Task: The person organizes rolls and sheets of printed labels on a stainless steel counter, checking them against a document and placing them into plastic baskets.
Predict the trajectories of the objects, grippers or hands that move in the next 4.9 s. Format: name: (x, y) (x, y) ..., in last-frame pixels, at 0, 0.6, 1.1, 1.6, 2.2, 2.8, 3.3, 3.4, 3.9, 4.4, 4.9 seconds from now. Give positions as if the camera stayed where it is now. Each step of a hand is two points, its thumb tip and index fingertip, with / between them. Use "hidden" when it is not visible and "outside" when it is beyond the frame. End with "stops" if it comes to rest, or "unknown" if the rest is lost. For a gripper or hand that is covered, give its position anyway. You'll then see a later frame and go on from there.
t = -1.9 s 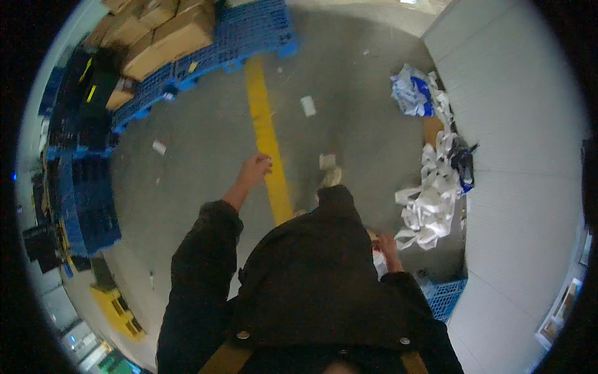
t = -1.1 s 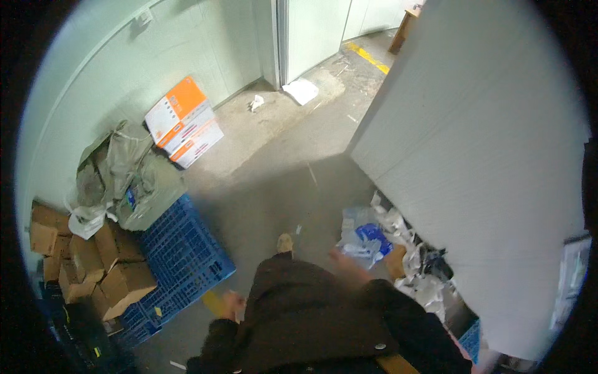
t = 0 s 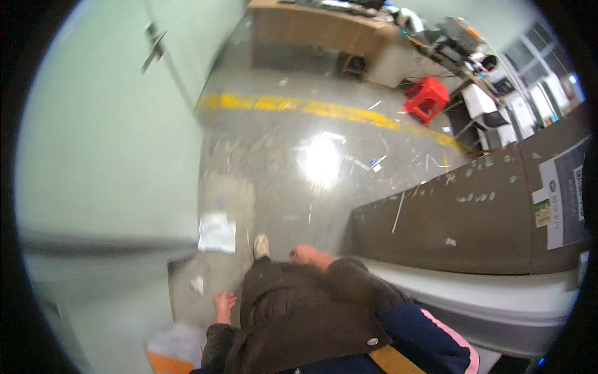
left hand: (224, 290)/(226, 291) (252, 190)/(252, 192) (319, 115)/(316, 117) (365, 96)/(362, 99) (404, 109)/(400, 111) (498, 161)/(495, 163) (517, 180)/(515, 177) (519, 178)/(517, 176) (521, 179)/(517, 180) (516, 175)/(511, 174) (504, 161)/(501, 161)
right hand: (293, 259)/(292, 256) (338, 193)/(335, 194) (366, 181)/(362, 187) (381, 161)/(376, 167) (414, 162)/(411, 165) (432, 162)/(428, 164) (436, 150)/(432, 152) (439, 152)/(436, 156) (447, 158)/(443, 158) (451, 152)/(447, 153) (470, 167)/(467, 169)

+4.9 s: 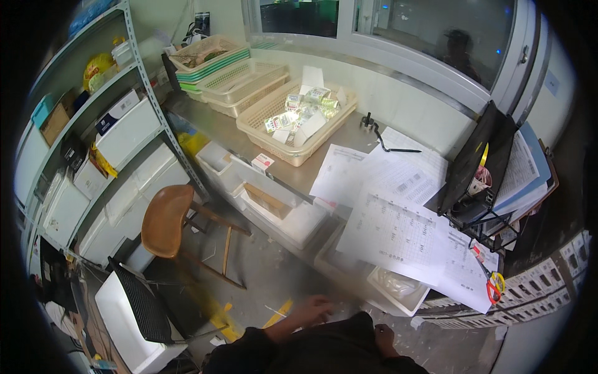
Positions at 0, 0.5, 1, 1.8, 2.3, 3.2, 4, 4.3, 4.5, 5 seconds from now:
left hand: (332, 304)/(332, 306) (242, 216)/(249, 224) (282, 193)/(289, 193) (269, 147)/(272, 147) (262, 111)/(263, 112) (287, 117)/(291, 112) (289, 121)/(294, 116) (288, 115)/(293, 110) (290, 120)/(295, 117) (301, 137)/(293, 138)
right hand: (376, 328)/(376, 328) (344, 319)/(345, 323) (336, 299)/(333, 304) (305, 295)/(303, 301) (313, 298)/(315, 304) (310, 293)/(308, 302) (306, 285)/(307, 294) (281, 233)/(285, 235) (276, 175)/(282, 174) (281, 141)/(298, 148)

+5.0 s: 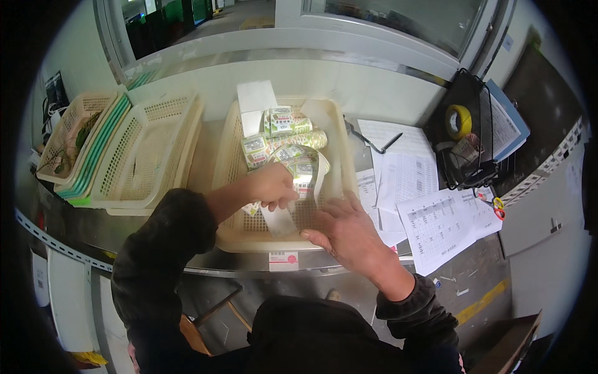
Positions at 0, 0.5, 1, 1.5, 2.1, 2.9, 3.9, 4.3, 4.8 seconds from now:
long roll of green labels: (288, 143) (288, 143) (288, 143) (287, 151) (279, 161) stops
loosely wound label roll: (298, 172) (286, 187) (283, 194) (280, 202) stops
strip of green labels: (321, 174) (309, 181) (304, 217) (306, 194) stops
left hand: (297, 198)/(283, 203) (297, 164)/(290, 152) (311, 205)/(310, 179) (266, 129)/(261, 111) (277, 142)/(269, 126) (272, 147)/(269, 131) (272, 147)/(270, 128) (270, 144)/(273, 124) (271, 146)/(275, 134)
right hand: (306, 235)/(320, 221) (302, 253)/(311, 239) (318, 217)/(316, 206) (320, 162)/(312, 143) (298, 155)/(294, 142) (296, 164)/(293, 144) (297, 165)/(294, 146) (300, 159)/(294, 142) (300, 160)/(293, 136)

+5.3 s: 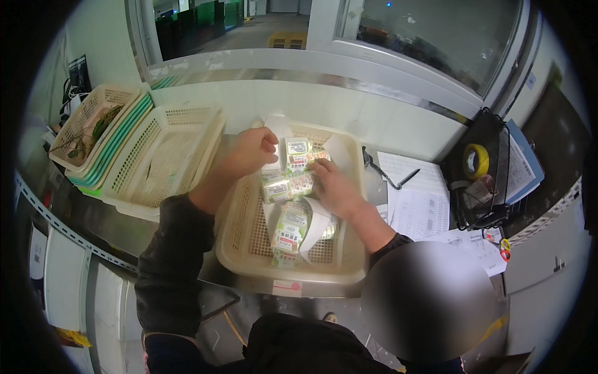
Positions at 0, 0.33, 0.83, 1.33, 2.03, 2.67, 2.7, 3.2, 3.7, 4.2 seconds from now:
long roll of green labels: (293, 185) (292, 187) (284, 190) stops
left hand: (272, 158)/(272, 143) (263, 176)/(269, 164) (265, 181)/(274, 169) (265, 181)/(272, 170) (273, 197)/(277, 177) (272, 198)/(277, 177) (272, 197)/(277, 177) (274, 195)/(276, 176) (272, 192)/(272, 178) (271, 193)/(271, 178)
right hand: (319, 186)/(314, 166) (320, 187)/(313, 168) (320, 190)/(313, 173) (319, 190)/(316, 178) stops

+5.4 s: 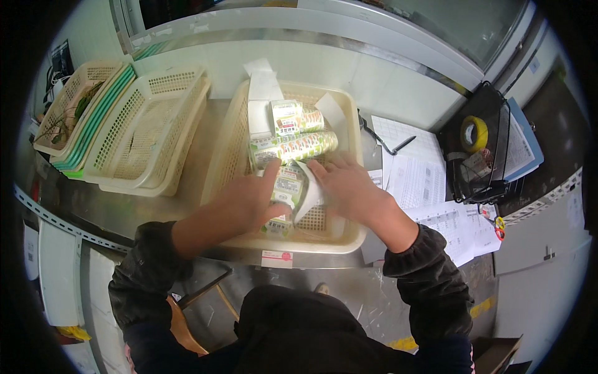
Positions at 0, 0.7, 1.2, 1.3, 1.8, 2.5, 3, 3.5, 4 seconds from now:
loosely wound label roll: (285, 190) (269, 163) (281, 116) (287, 114) (280, 115) (270, 193) (280, 205) stops
strip of green labels: (311, 190) (296, 172) (306, 134) (328, 134) (380, 145) (405, 111) (387, 103) (411, 154) (414, 160)
left hand: (281, 210)/(275, 161) (274, 180)/(273, 141) (294, 126)/(289, 90) (297, 124)/(290, 93) (280, 114)/(274, 89) (268, 215)/(283, 184) (367, 115)/(373, 101) (392, 160)/(390, 165) (390, 168)/(392, 169)
right hand: (329, 196)/(316, 164) (310, 181)/(298, 146) (330, 123)/(313, 121) (343, 138)/(321, 132) (370, 147)/(345, 145) (402, 135)/(401, 122) (378, 140)/(367, 122) (412, 160)/(398, 157) (413, 167)/(400, 164)

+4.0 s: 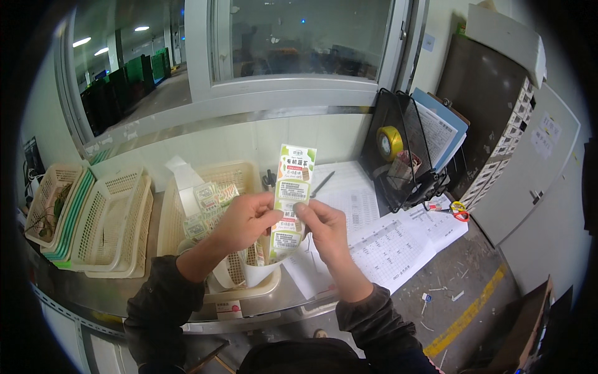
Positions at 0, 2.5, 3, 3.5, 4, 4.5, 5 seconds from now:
strip of green labels: (292, 201) (203, 221) (207, 207) (279, 205) (239, 190) (234, 227) hidden
right hand: (299, 206)/(290, 207) (226, 262)/(224, 244) (234, 254)/(232, 235) (266, 186)/(264, 178) (223, 163)/(229, 152) (239, 245)/(244, 205) (245, 256)/(243, 243)

